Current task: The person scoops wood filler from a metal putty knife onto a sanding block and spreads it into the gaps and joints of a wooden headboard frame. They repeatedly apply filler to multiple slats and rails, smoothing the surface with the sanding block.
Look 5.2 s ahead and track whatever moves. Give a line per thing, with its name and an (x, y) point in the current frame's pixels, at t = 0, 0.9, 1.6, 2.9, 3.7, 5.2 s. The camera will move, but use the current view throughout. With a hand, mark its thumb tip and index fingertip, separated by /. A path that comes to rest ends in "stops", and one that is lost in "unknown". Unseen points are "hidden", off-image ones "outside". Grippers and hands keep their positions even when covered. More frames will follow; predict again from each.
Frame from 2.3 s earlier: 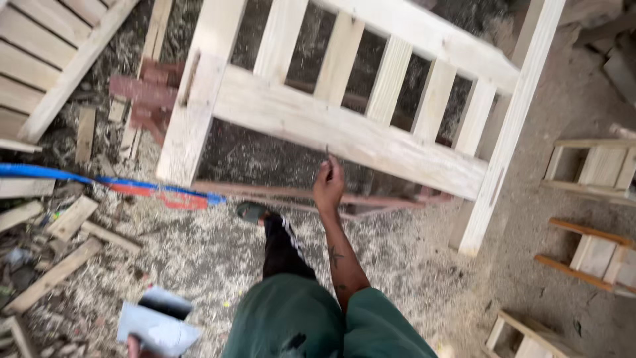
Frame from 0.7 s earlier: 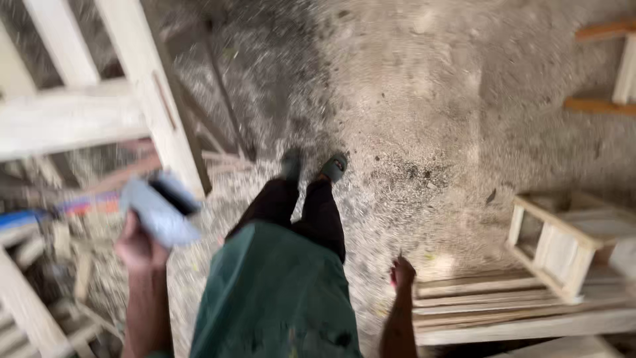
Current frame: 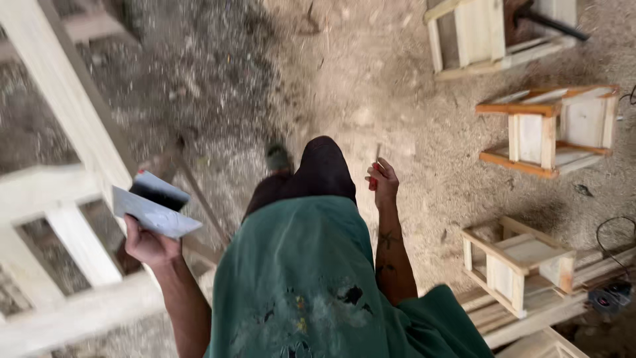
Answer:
large metal putty plate holding filler: (155, 214) outside outside outside outside outside
small metal scraper blade: (160, 191) outside outside outside outside outside
left hand: (122, 222)/(133, 197) outside outside outside outside outside
right hand: (372, 171)/(370, 169) outside outside outside outside outside

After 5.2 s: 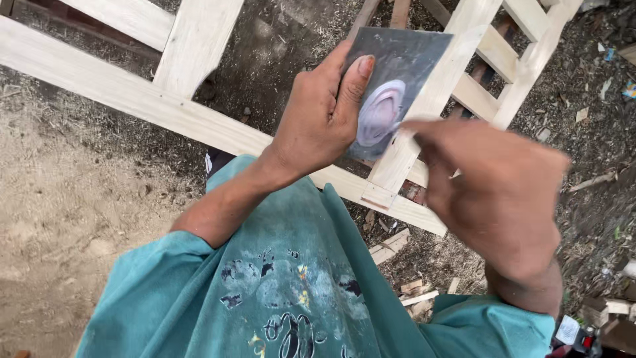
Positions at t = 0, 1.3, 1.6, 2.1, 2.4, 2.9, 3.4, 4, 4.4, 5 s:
large metal putty plate holding filler: (390, 92) (418, 81) (410, 89) (419, 89) (406, 85) (407, 86) (412, 88) (409, 81) (406, 82) (409, 79)
small metal scraper blade: (407, 129) (426, 128) (443, 127) (464, 120) (410, 146) (431, 139) (460, 112) (461, 115) (458, 113) (447, 125)
left hand: (366, 61)/(374, 45) (394, 52)/(403, 41) (400, 57)/(409, 42) (402, 60)/(405, 54) (384, 62)/(391, 49) (388, 56)/(400, 44) (392, 54)/(399, 45) (394, 50)/(403, 36) (401, 46)/(413, 35) (405, 44)/(413, 28)
right hand: (427, 129)/(424, 135) (447, 120)/(440, 118) (441, 138)/(430, 133) (449, 124)/(444, 117) (439, 143)/(433, 132) (433, 146)/(432, 139) (447, 121)/(429, 112) (448, 134)/(440, 123) (446, 126)/(434, 116) (438, 131)/(434, 126)

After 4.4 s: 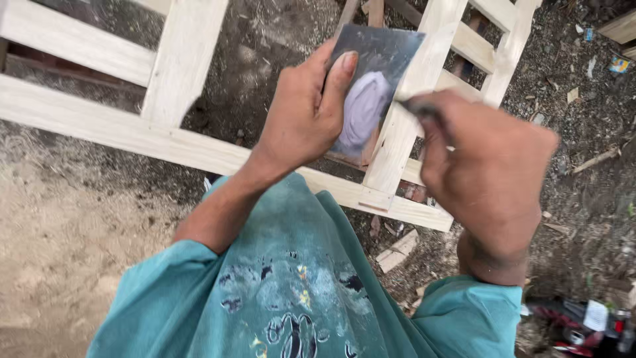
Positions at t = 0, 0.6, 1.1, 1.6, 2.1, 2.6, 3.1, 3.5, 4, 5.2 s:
large metal putty plate holding filler: (370, 87) (372, 84) (380, 88) (368, 81) (396, 86) (388, 79) (354, 75) (351, 105) (348, 119) (329, 90)
small metal scraper blade: (419, 109) (413, 122) (422, 110) (385, 134) (447, 103) (402, 134) (439, 139) (434, 124) (411, 135) (385, 123)
left hand: (358, 55)/(370, 44) (361, 53)/(369, 37) (358, 62)/(366, 48) (351, 49)/(360, 41) (379, 56)/(384, 55) (370, 53)/(378, 42) (338, 33)/(352, 30) (327, 60)/(349, 65) (325, 77)/(345, 84) (312, 51)/(328, 59)
right hand: (411, 124)/(398, 115) (405, 129)/(400, 125) (415, 122)/(416, 110) (398, 128)/(398, 119) (432, 108)/(432, 108) (422, 121)/(417, 110) (436, 140)/(433, 122) (406, 138)/(404, 129) (388, 142)/(386, 136) (381, 113)/(389, 100)

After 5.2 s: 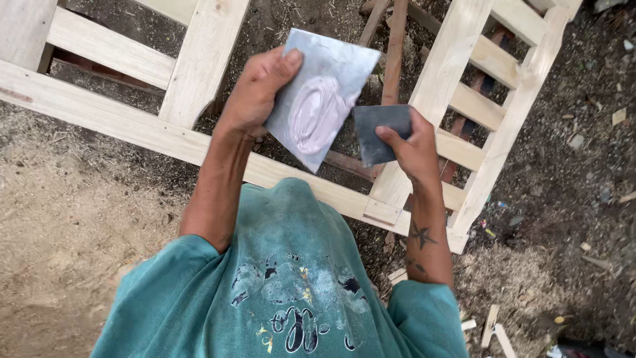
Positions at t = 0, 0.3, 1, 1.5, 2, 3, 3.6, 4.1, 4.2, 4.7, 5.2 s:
large metal putty plate holding filler: (320, 97) (341, 82) (381, 72) (362, 37) (392, 81) (335, 111) (338, 101) (355, 120) (356, 130) (367, 159) hidden
small metal scraper blade: (383, 133) (397, 107) (387, 118) (416, 115) (411, 130) (375, 122) (402, 128) (387, 149) (389, 155) (417, 198) (412, 221)
left hand: (301, 59)/(321, 68) (321, 50)/(337, 46) (383, 44)/(374, 54) (353, 5)/(345, 9) (371, 71)/(380, 64) (332, 79)/(325, 80) (328, 81)/(333, 80) (341, 109)/(344, 99) (341, 115)/(343, 104) (352, 150)/(350, 133) unknown
right hand: (378, 123)/(388, 111) (403, 116)/(393, 103) (382, 115)/(382, 104) (417, 117)/(420, 107) (400, 144)/(403, 140) (373, 121)/(364, 112) (401, 137)/(402, 125) (382, 159)/(388, 147) (384, 159)/(386, 150) (403, 205)/(405, 199) (425, 224)/(406, 213)

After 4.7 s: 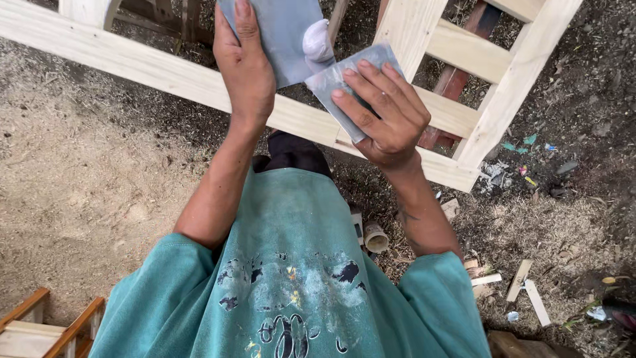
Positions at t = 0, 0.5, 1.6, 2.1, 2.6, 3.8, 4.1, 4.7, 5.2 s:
large metal putty plate holding filler: (283, 35) hidden (240, 170) (230, 184) (233, 189) (247, 184) (248, 184) (245, 189) (258, 187)
small metal scraper blade: (356, 89) (386, 143) (369, 129) (363, 132) (362, 126) (364, 160) (377, 144) (370, 149) (376, 164)
right hand: (338, 102)/(336, 91) (402, 146)/(378, 133) (371, 136)/(361, 120) (360, 146)/(354, 124) (362, 139)/(352, 121) (364, 166)/(360, 148) (367, 153)/(369, 131) (369, 154)/(365, 135) (376, 171)/(370, 160)

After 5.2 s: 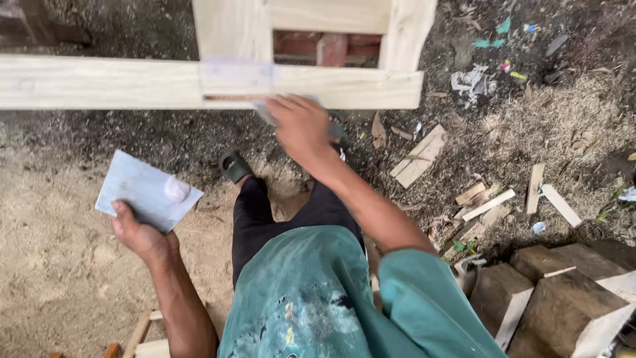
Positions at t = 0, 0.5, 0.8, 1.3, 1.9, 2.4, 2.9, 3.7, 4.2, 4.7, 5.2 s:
large metal putty plate holding filler: (147, 192) (249, 168) (265, 157) (257, 151) (320, 102) (266, 116) (268, 135) (270, 137) (295, 155) (367, 174) (404, 173)
small metal scraper blade: (283, 109) (385, 99) (385, 103) (390, 88) (386, 132) (398, 88) (389, 77) (393, 101) (407, 2) (415, 7) (368, 6)
left hand: (115, 205)/(123, 191) (227, 174)/(226, 161) (243, 166)/(241, 155) (231, 158)/(229, 145) (299, 115)/(300, 102) (241, 130)/(234, 113) (244, 150)/(234, 134) (245, 150)/(238, 132) (282, 178)/(270, 163) (364, 202)/(347, 191) (408, 198)/(390, 190)
right hand: (287, 119)/(273, 107) (379, 111)/(375, 84) (382, 118)/(371, 94) (388, 102)/(375, 86) (377, 147)/(367, 137) (390, 100)/(383, 78) (394, 87)/(384, 74) (398, 101)/(384, 88) (406, 17)/(390, 19) (413, 17)/(398, 23) outside/(362, 7)

